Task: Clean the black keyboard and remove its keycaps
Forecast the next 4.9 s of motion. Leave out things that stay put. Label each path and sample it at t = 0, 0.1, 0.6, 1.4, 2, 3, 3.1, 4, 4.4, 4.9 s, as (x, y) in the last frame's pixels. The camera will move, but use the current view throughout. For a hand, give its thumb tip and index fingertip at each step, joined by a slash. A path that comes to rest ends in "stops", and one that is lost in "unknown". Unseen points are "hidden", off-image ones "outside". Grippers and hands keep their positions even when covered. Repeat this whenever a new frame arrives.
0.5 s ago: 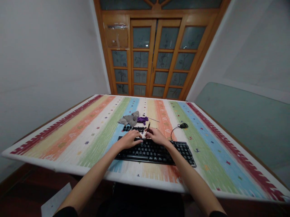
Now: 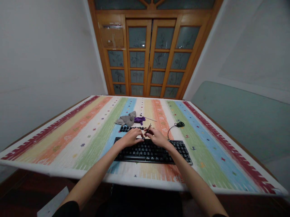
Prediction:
dark keycap puller: (149, 128) (150, 128) (158, 128) (154, 137) (150, 136) (148, 128) (149, 127) (155, 129) stops
small black keycap: (143, 137) (144, 137) (140, 128) (142, 131) (141, 131) (140, 131) (140, 131) hidden hidden hidden
left hand: (144, 141)/(144, 138) (144, 140)/(144, 138) (144, 130)/(143, 128) (142, 132)/(142, 131) (141, 132)/(141, 130) (140, 140)/(140, 139) (142, 141)/(142, 139) (149, 139)/(147, 136) (149, 137)/(147, 133) (151, 134)/(149, 131)
right hand: (146, 134)/(144, 132) (147, 134)/(145, 131) (153, 129)/(152, 129) (150, 140)/(148, 139) (146, 141)/(145, 139) (145, 133)/(144, 132) (146, 133)/(144, 131) (152, 133)/(149, 129) stops

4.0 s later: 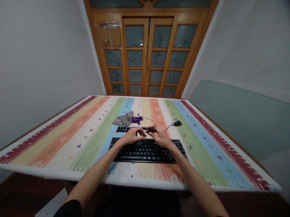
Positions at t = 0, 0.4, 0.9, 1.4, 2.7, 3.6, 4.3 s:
dark keycap puller: (151, 128) (153, 129) (153, 129) (151, 129) (155, 126) (158, 131) (153, 137)
small black keycap: (144, 136) (144, 133) (145, 130) (145, 128) (144, 127) (143, 130) (142, 130)
left hand: (145, 139)/(144, 136) (146, 137)/(144, 133) (147, 134)/(145, 131) (147, 131)/(145, 129) (145, 127)/(143, 125) (143, 132)/(145, 132) (143, 132)/(144, 131)
right hand: (148, 133)/(146, 129) (150, 133)/(147, 130) (150, 131)/(147, 129) (149, 131)/(145, 128) (151, 128)/(150, 126) (153, 133)/(152, 132) (150, 140)/(147, 139)

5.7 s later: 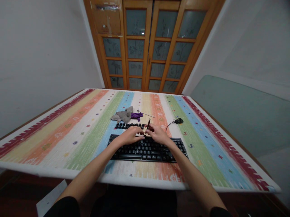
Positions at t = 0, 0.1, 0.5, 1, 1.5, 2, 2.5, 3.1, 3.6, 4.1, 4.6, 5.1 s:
dark keycap puller: (149, 124) (149, 124) (151, 127) (155, 127) (158, 126) (156, 126) (156, 127) (157, 127) (161, 128) (160, 130) (158, 132) (157, 134)
small black keycap: hidden (146, 135) (147, 135) (147, 132) (149, 131) (148, 130) (149, 129) (148, 131) (144, 127) stops
left hand: (144, 139)/(144, 136) (145, 138)/(145, 137) (146, 137)/(145, 135) (148, 136)/(147, 129) (149, 133)/(149, 127) (149, 132)/(149, 130) (151, 133)/(150, 128) (150, 137)/(150, 129) (144, 130)/(147, 129) stops
right hand: (146, 131)/(144, 129) (147, 131)/(144, 128) (149, 132)/(145, 128) (153, 131)/(148, 127) (154, 129)/(152, 126) (153, 129)/(150, 127) (153, 130)/(151, 127) (154, 131)/(151, 127) (157, 131)/(154, 128) (157, 133)/(154, 131) (155, 136)/(152, 134) (153, 139)/(150, 136)

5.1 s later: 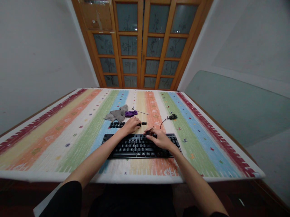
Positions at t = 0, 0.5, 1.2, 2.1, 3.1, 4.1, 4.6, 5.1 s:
dark keycap puller: (150, 131) (148, 132) (142, 128) (147, 124) (153, 125) (151, 132) (152, 131) (145, 133)
small black keycap: hidden hidden hidden (142, 134) (142, 126) stops
left hand: (139, 127)/(141, 125) (137, 139)/(137, 138) (140, 144)/(139, 141) (142, 137)/(142, 130) (140, 128)/(141, 127) (141, 127)/(142, 126) (140, 127)/(141, 126) (140, 133)/(140, 132)
right hand: (147, 136)/(144, 134) (145, 137)/(143, 136) (141, 134)/(138, 131) (145, 129)/(141, 125) (151, 129)/(148, 126) (148, 137)/(145, 135) (149, 136)/(146, 133) (145, 138)/(142, 136)

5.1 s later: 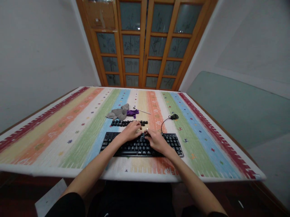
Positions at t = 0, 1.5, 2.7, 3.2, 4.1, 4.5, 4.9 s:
dark keycap puller: (147, 132) (156, 125) (156, 126) (159, 124) (162, 124) stops
small black keycap: hidden (150, 132) (152, 129) (151, 128) (148, 127) (149, 126) (147, 124)
left hand: (142, 131)/(141, 131) (151, 135)/(149, 129) (151, 130)/(150, 131) (150, 129)/(150, 129) (149, 128)/(149, 129) (148, 129)/(149, 129) (146, 126)/(147, 126)
right hand: (146, 137)/(144, 134) (155, 129)/(151, 125) (154, 129)/(151, 127) (156, 127)/(154, 124) (158, 127)/(157, 125) stops

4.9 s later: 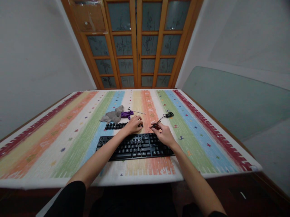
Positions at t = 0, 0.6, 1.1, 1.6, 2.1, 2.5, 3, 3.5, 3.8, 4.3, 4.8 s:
dark keycap puller: (155, 125) (154, 127) (155, 126) (157, 124) (149, 134) (150, 137) hidden hidden hidden hidden hidden
wide black keycap: hidden hidden hidden hidden hidden (145, 140) (145, 138) (145, 133) (143, 131) (147, 125) (146, 125)
left hand: (141, 127)/(142, 126) (140, 126)/(141, 126) (141, 126)/(142, 126) (141, 127)/(141, 126) (142, 140)/(142, 138) (144, 140)/(143, 140) (144, 139)/(143, 139) (143, 136)/(142, 137) (141, 132)/(141, 133) (119, 132)/(120, 130) (96, 143)/(98, 141)
right hand: (152, 128)/(150, 125) (151, 130)/(150, 127) (151, 130)/(150, 128) (155, 129)/(152, 126) (149, 136)/(149, 137) (147, 140)/(148, 141) (147, 140)/(148, 138) (147, 137)/(147, 135) (145, 133)/(142, 131) (148, 127)/(147, 126) (148, 127)/(146, 125)

